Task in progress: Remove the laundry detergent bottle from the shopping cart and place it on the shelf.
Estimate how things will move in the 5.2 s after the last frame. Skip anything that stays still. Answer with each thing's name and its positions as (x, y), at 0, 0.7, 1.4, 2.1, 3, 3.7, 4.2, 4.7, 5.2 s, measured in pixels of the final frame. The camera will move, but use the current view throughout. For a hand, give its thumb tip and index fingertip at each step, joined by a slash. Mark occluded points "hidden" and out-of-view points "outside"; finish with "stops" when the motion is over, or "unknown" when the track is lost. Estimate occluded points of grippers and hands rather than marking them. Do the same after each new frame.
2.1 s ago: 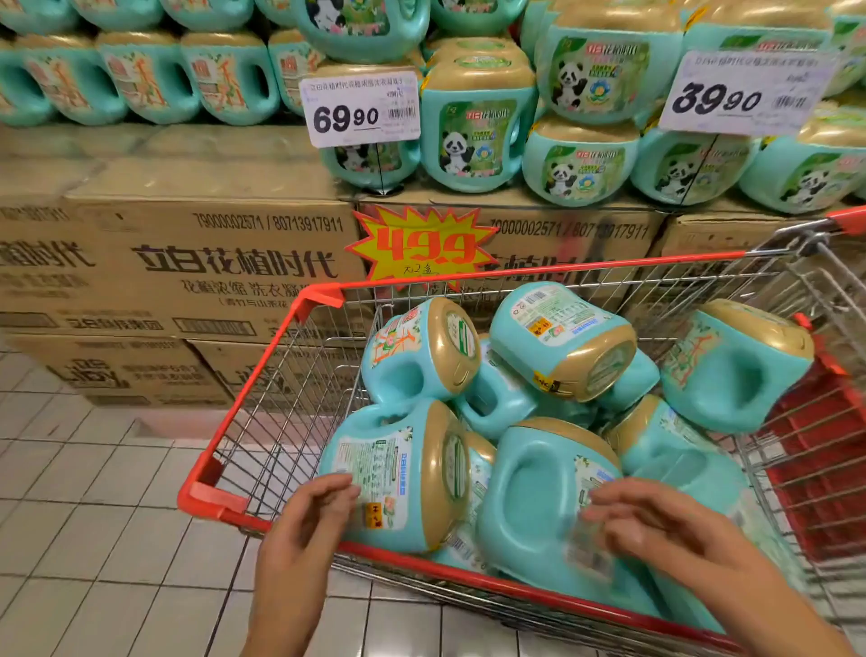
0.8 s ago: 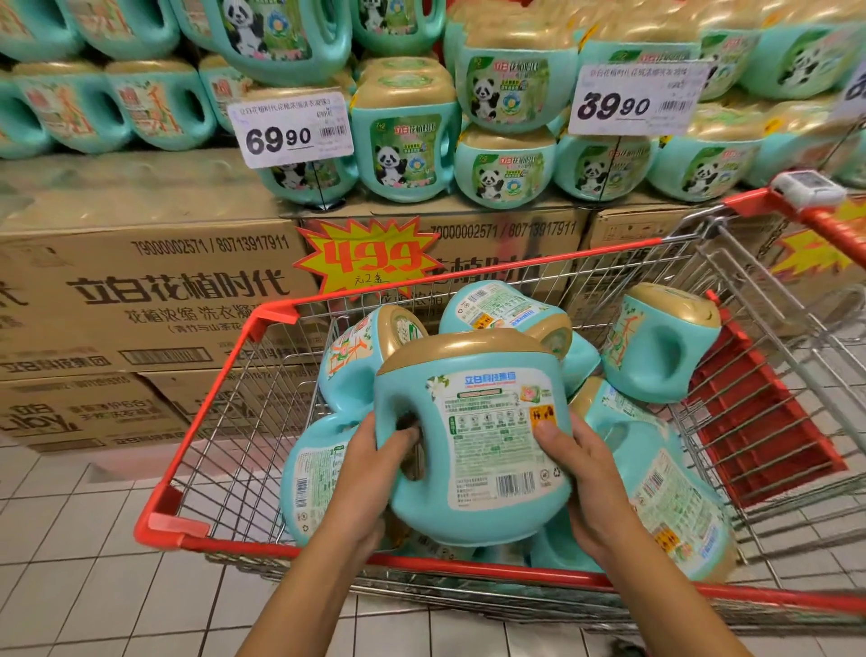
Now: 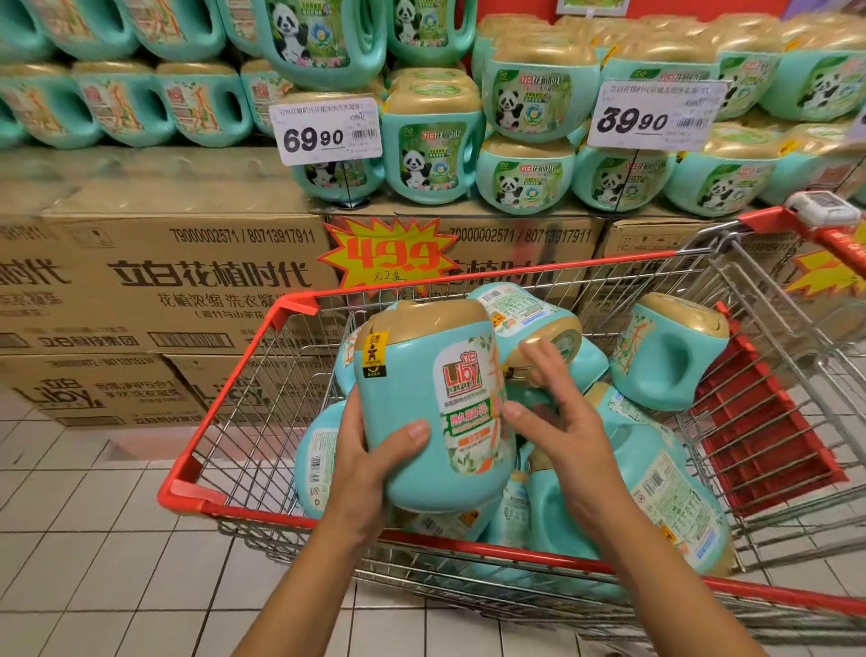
teal Liby detergent bottle with gold lid: (433, 404) (286, 394) outside (154, 116) (250, 112) (260, 109) stops
left hand: (428, 440)/(404, 380) (254, 417)/(244, 377) outside (134, 131)/(138, 99) (238, 131)/(221, 107) (238, 129)/(220, 113) (174, 171)/(172, 165) (210, 331)/(209, 327) (346, 348)/(353, 343)
right hand: (493, 417)/(516, 344) (320, 420)/(355, 330) (12, 301)/(85, 249) (158, 135)/(196, 110) (257, 135)/(285, 107) (268, 135)/(293, 129) (220, 211)/(210, 203) (239, 420)/(225, 405) (425, 463)/(411, 445)

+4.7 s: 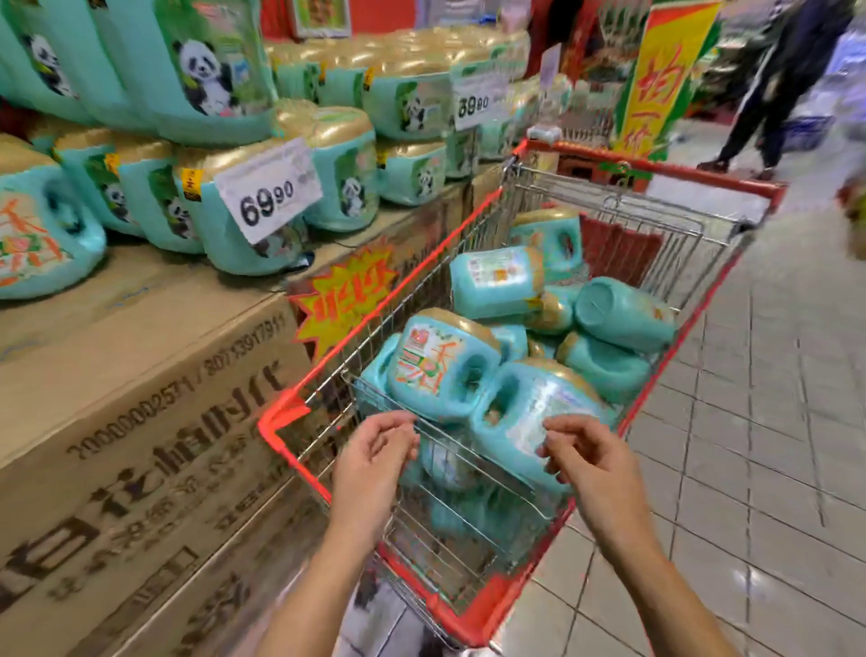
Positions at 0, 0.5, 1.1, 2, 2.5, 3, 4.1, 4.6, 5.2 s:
teal Liby detergent bottle with gold lid: (497, 282) (497, 282) (499, 284) (517, 232) (513, 247) (419, 372) outside outside outside
left hand: (405, 432)/(415, 423) (502, 343)/(504, 335) (523, 317)/(495, 251) (517, 220)/(504, 221) (479, 227)/(459, 246) (389, 385)/(345, 397) outside outside outside
right hand: (547, 438)/(542, 432) (639, 341)/(639, 332) (541, 309)/(540, 258) (547, 211)/(528, 197) (548, 214)/(525, 225) (438, 295)/(431, 311) outside outside outside

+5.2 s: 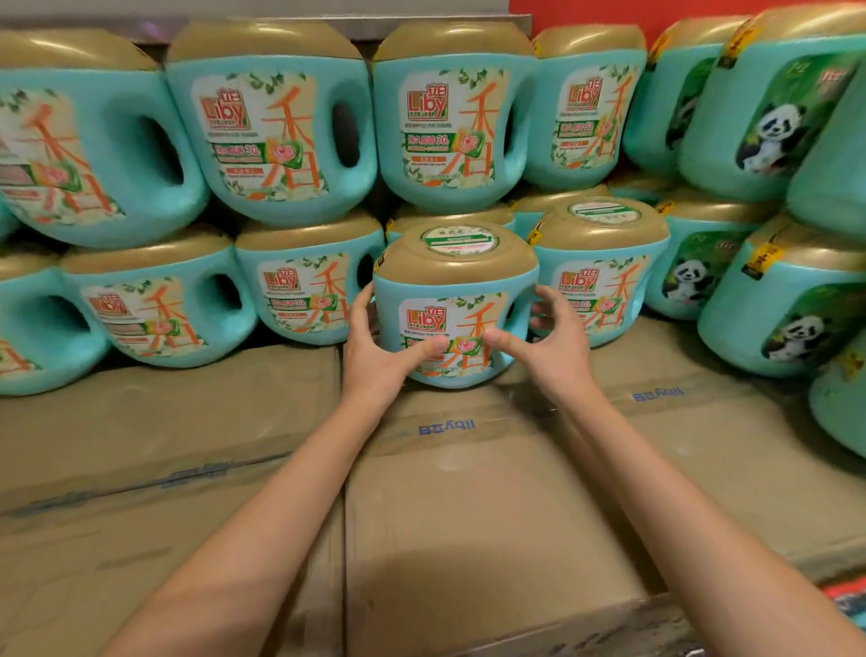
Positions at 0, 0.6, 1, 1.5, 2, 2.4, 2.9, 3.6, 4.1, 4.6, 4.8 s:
teal Liby detergent bottle with gold lid: outside outside outside outside outside outside outside outside outside (125, 535) (162, 455)
left hand: (453, 344)/(385, 280) (445, 342)/(372, 318) (584, 405)/(592, 384) outside outside outside outside outside/(816, 656) outside/(246, 535) (151, 530)/(163, 415) (233, 514)/(159, 377)
right hand: (480, 331)/(529, 289) (504, 331)/(532, 310) (843, 503)/(852, 491) outside outside outside outside outside (486, 593)/(482, 572) (262, 532)/(345, 390) (270, 479)/(336, 355)

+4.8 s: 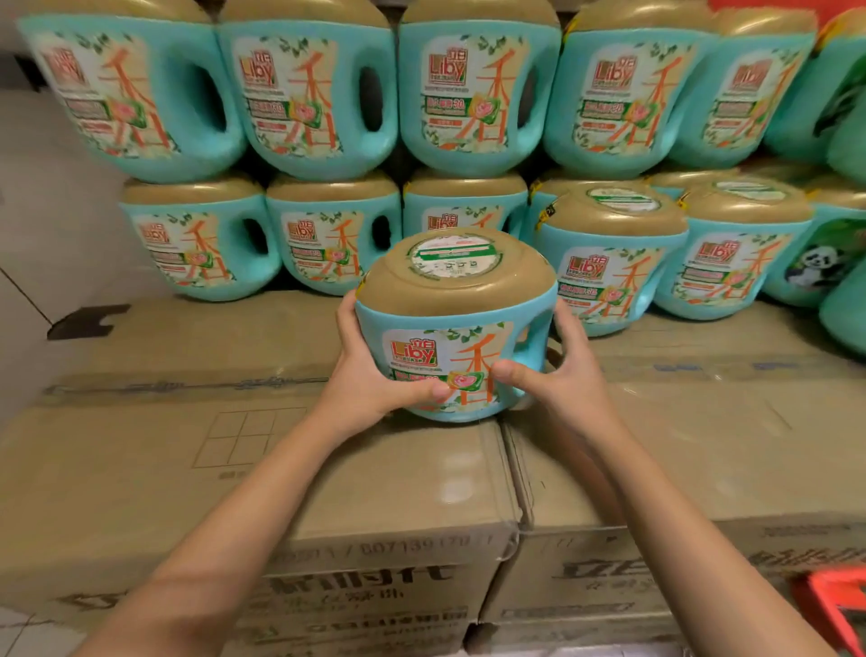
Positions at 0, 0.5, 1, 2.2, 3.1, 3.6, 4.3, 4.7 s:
teal Liby detergent bottle with gold lid: (456, 324) (459, 271) (451, 261) hidden hidden hidden hidden hidden
left hand: (450, 394)/(374, 287) (455, 312)/(384, 237) (443, 300)/(377, 249) outside outside outside outside outside
right hand: (490, 368)/(527, 283) (485, 307)/(530, 274) (505, 321)/(517, 310) outside outside outside outside unknown

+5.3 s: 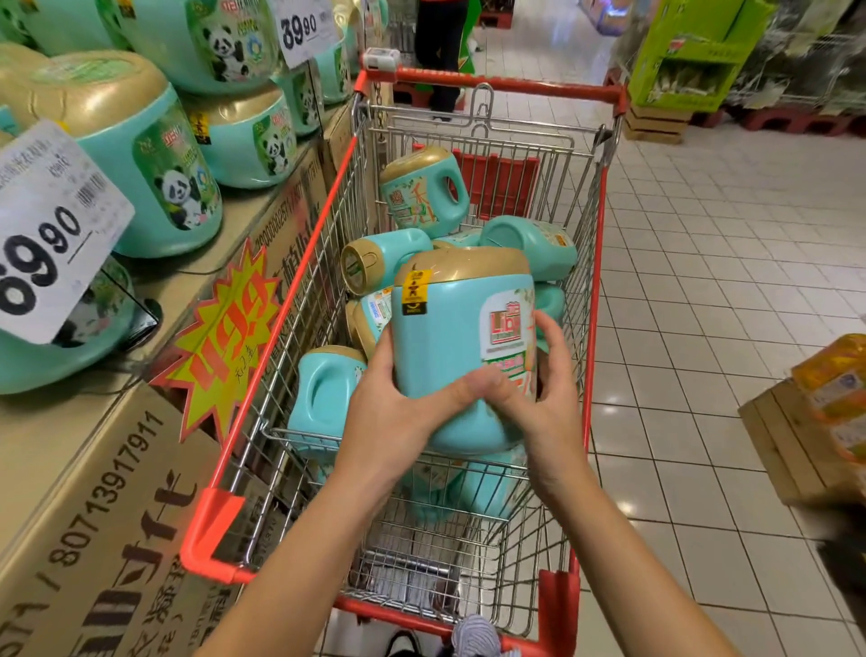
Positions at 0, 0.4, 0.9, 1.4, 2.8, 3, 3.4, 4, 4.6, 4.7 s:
teal Liby detergent bottle with gold lid: (464, 347) (452, 348) (421, 380) (212, 636) hidden hidden hidden hidden hidden hidden
left hand: (493, 386)/(434, 319) (440, 379)/(398, 314) (364, 383)/(331, 345) outside unknown
right hand: (482, 379)/(521, 317) (529, 332)/(529, 322) (507, 346)/(495, 373) (295, 494)/(284, 485) unknown

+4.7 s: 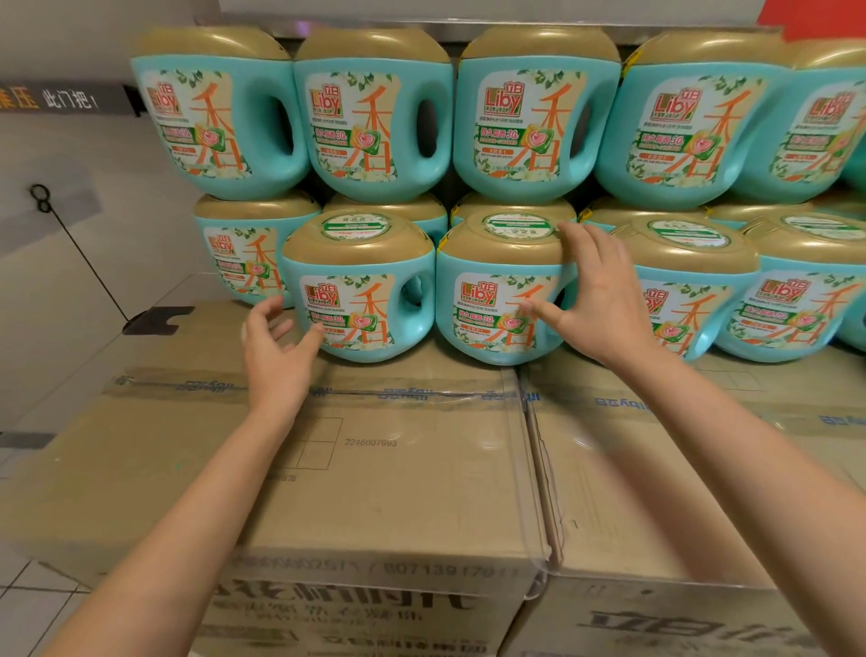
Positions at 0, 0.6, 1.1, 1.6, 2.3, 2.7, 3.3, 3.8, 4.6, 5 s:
left hand: (319, 325)/(282, 298) (584, 501)/(598, 486) outside outside outside outside outside unknown
right hand: (524, 300)/(561, 227) (783, 586)/(794, 563) outside unknown

